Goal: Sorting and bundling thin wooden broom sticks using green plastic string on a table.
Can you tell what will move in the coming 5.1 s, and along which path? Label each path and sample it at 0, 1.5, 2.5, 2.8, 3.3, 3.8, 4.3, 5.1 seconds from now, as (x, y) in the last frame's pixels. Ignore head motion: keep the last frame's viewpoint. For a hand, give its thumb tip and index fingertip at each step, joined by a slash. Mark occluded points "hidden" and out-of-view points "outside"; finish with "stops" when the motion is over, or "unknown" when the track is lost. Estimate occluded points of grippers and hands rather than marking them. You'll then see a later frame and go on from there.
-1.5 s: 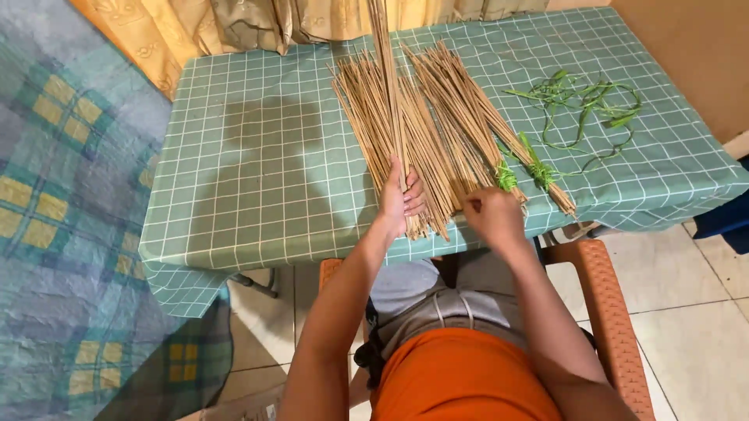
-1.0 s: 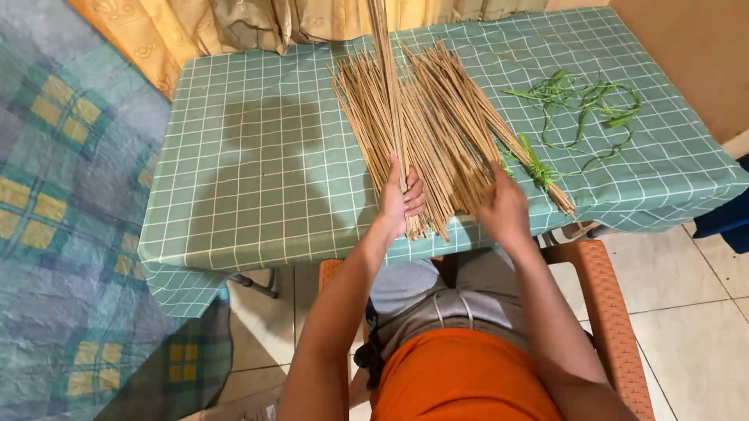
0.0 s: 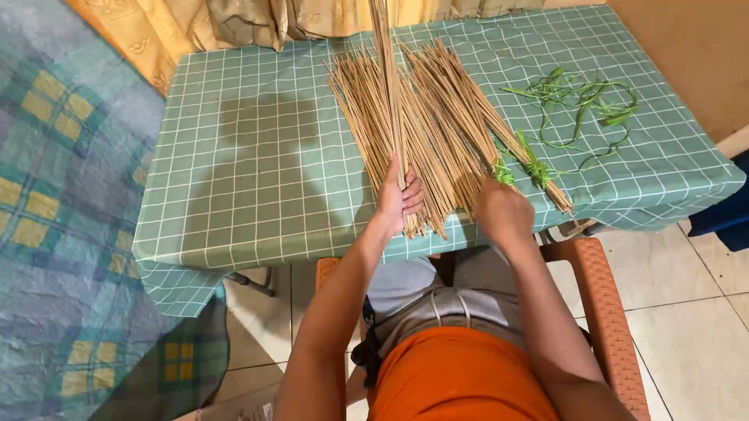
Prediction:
untied bunch of thin wooden sticks: (390, 91) (389, 112) (392, 108) (384, 103) (387, 98) (390, 100) (380, 101) (388, 101)
left hand: (388, 153)/(408, 181) (373, 154)/(410, 185) (377, 155)/(411, 184) (373, 156)/(408, 182) (375, 156)/(410, 183) (378, 156)/(411, 182) (421, 162)/(415, 190) (386, 151)/(412, 182)
right hand: (482, 199)/(484, 195) (419, 239)/(431, 232) (412, 233)/(421, 215) (454, 204)/(461, 201) (462, 207)/(468, 209) (494, 174)/(493, 175) (410, 226)/(413, 224) (462, 204)/(474, 205)

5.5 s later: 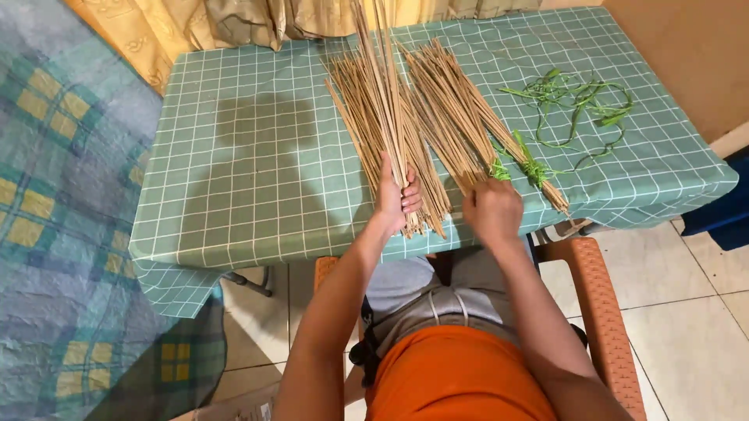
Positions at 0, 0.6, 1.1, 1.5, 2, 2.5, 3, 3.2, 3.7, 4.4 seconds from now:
untied bunch of thin wooden sticks: (387, 99) (393, 103) (380, 111) (373, 111) (394, 102) (401, 95) (397, 92) (396, 94) (402, 93) (409, 94)
left hand: (380, 152)/(410, 181) (386, 152)/(414, 178) (430, 171)/(421, 173) (419, 163)/(422, 166) (379, 153)/(417, 180) (385, 156)/(416, 186) (385, 156)/(415, 185) (384, 155)/(415, 183) (387, 155)/(418, 183) (434, 173)/(423, 180)
right hand: (472, 197)/(478, 197) (469, 183)/(470, 192) (412, 214)/(417, 220) (413, 215)/(418, 219) (412, 227)/(415, 213) (473, 202)/(483, 191) (483, 195)/(484, 193) (497, 182)/(493, 181) (489, 182)/(502, 157) (412, 241)/(412, 205)

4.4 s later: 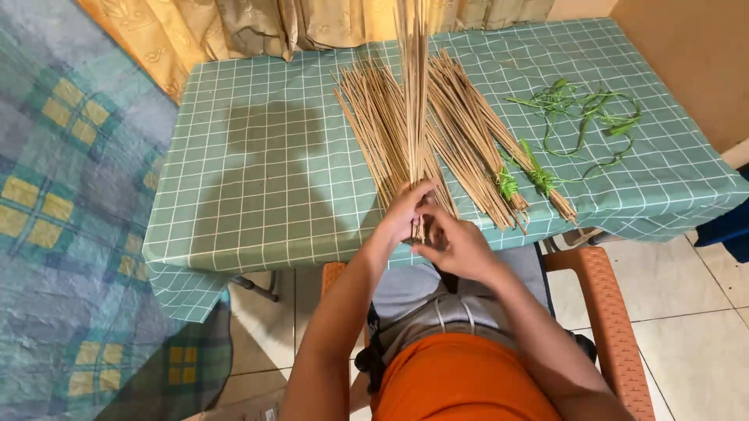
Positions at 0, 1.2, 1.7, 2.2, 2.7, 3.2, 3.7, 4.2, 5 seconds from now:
single thin wooden stick: hidden hidden hidden hidden (449, 116) (447, 116) (434, 112) (443, 120) (486, 111)
left hand: (440, 183)/(429, 189) (432, 173)/(422, 193) (427, 170)/(421, 191) (428, 165)/(426, 191) (418, 166)/(430, 185) (436, 182)/(431, 183) (439, 181)/(441, 184) (437, 180)/(441, 185) (442, 190)/(443, 202)
right hand: (417, 249)/(418, 214) (483, 216)/(482, 193) (500, 200)/(507, 199) (502, 181)/(498, 183) (452, 209)/(452, 221) (440, 215)/(449, 228) (431, 153)/(431, 161) (433, 158)/(431, 160) (486, 91)/(488, 79)

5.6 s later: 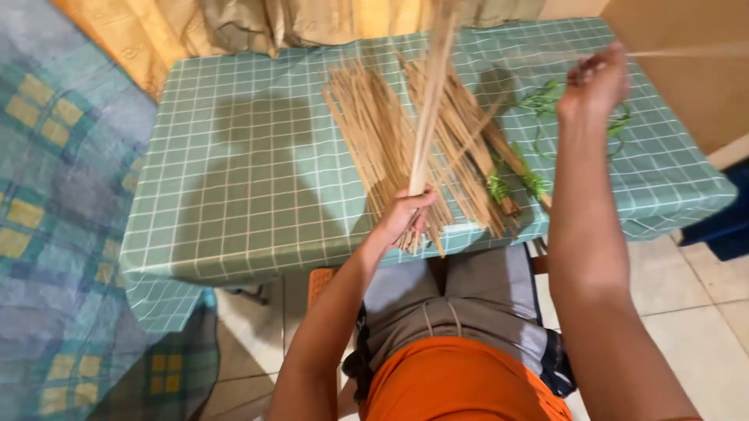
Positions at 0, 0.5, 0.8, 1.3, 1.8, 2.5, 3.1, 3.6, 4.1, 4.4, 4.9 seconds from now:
untied bunch of thin wooden sticks: (432, 99) (394, 99) (402, 99) (373, 98) (395, 105) (396, 100) (394, 103) (392, 105) (390, 106) (390, 107) (374, 114)
single thin wooden stick: (620, 55) (485, 106) (418, 130) (398, 122) hidden hidden hidden hidden hidden hidden hidden
left hand: (436, 197)/(436, 200) (427, 179)/(422, 190) (424, 165)/(417, 183) (405, 169)/(419, 183) (382, 163)/(417, 186) (388, 163)/(417, 187) (385, 162)/(415, 186) (383, 162)/(416, 183) (427, 175)/(409, 186) (423, 170)/(412, 188) (416, 172)/(411, 189)
right hand: (612, 46)/(606, 59) (469, 139)/(471, 117) (426, 173)/(423, 153) (411, 172)/(406, 166) (429, 161)/(427, 157) (441, 212)/(439, 184) (471, 187)/(472, 183) (454, 193)/(454, 183) (418, 217)/(423, 216) (418, 219)/(417, 217) (434, 222)/(437, 195)

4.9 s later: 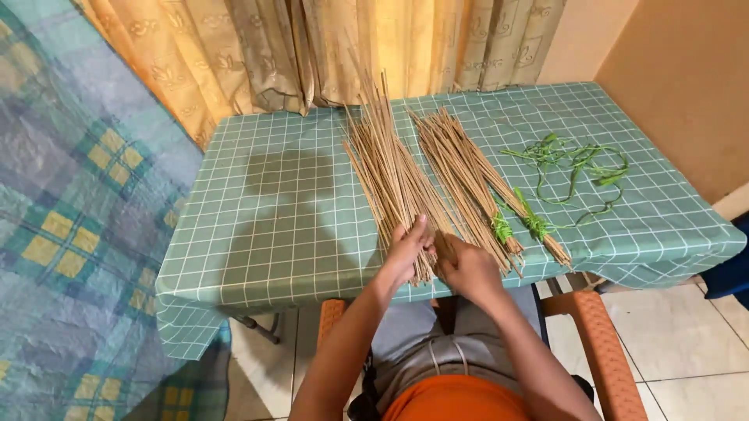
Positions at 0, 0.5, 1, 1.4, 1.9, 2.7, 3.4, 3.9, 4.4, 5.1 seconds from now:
left hand: (423, 215)/(419, 230) (411, 206)/(422, 225) (439, 214)/(425, 227) (428, 213)/(414, 224) (412, 208)/(420, 225) (408, 207)/(414, 230) (410, 205)/(415, 228) (411, 208)/(420, 230) (429, 215)/(418, 225) (419, 211)/(418, 235)
right hand: (441, 263)/(444, 238) (477, 246)/(472, 218) (426, 256)/(432, 250) (426, 293)/(427, 257) (424, 294)/(433, 279) (417, 280)/(443, 267) (471, 240)/(475, 240) (467, 237)/(465, 234) (420, 269)/(423, 277) (421, 282)/(429, 273)

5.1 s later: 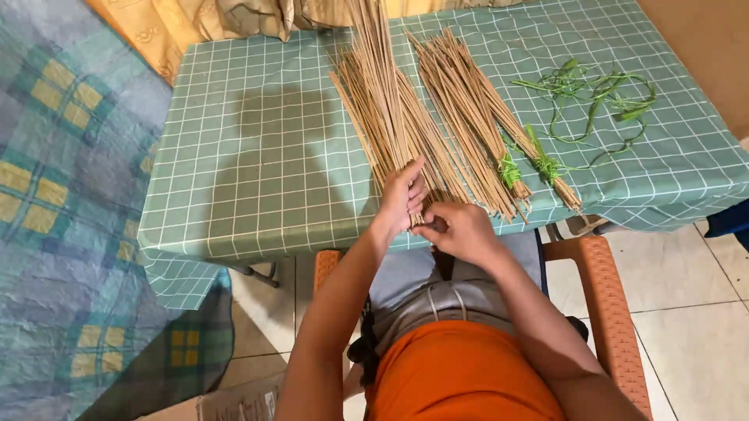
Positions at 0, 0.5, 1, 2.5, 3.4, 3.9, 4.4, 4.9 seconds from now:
right hand: (421, 232)/(429, 222) (462, 196)/(470, 195) (483, 181)/(484, 181) (487, 186)/(491, 188) (417, 225)/(435, 233) (418, 231)/(434, 230) (420, 245)/(430, 212) (419, 230)/(430, 191)

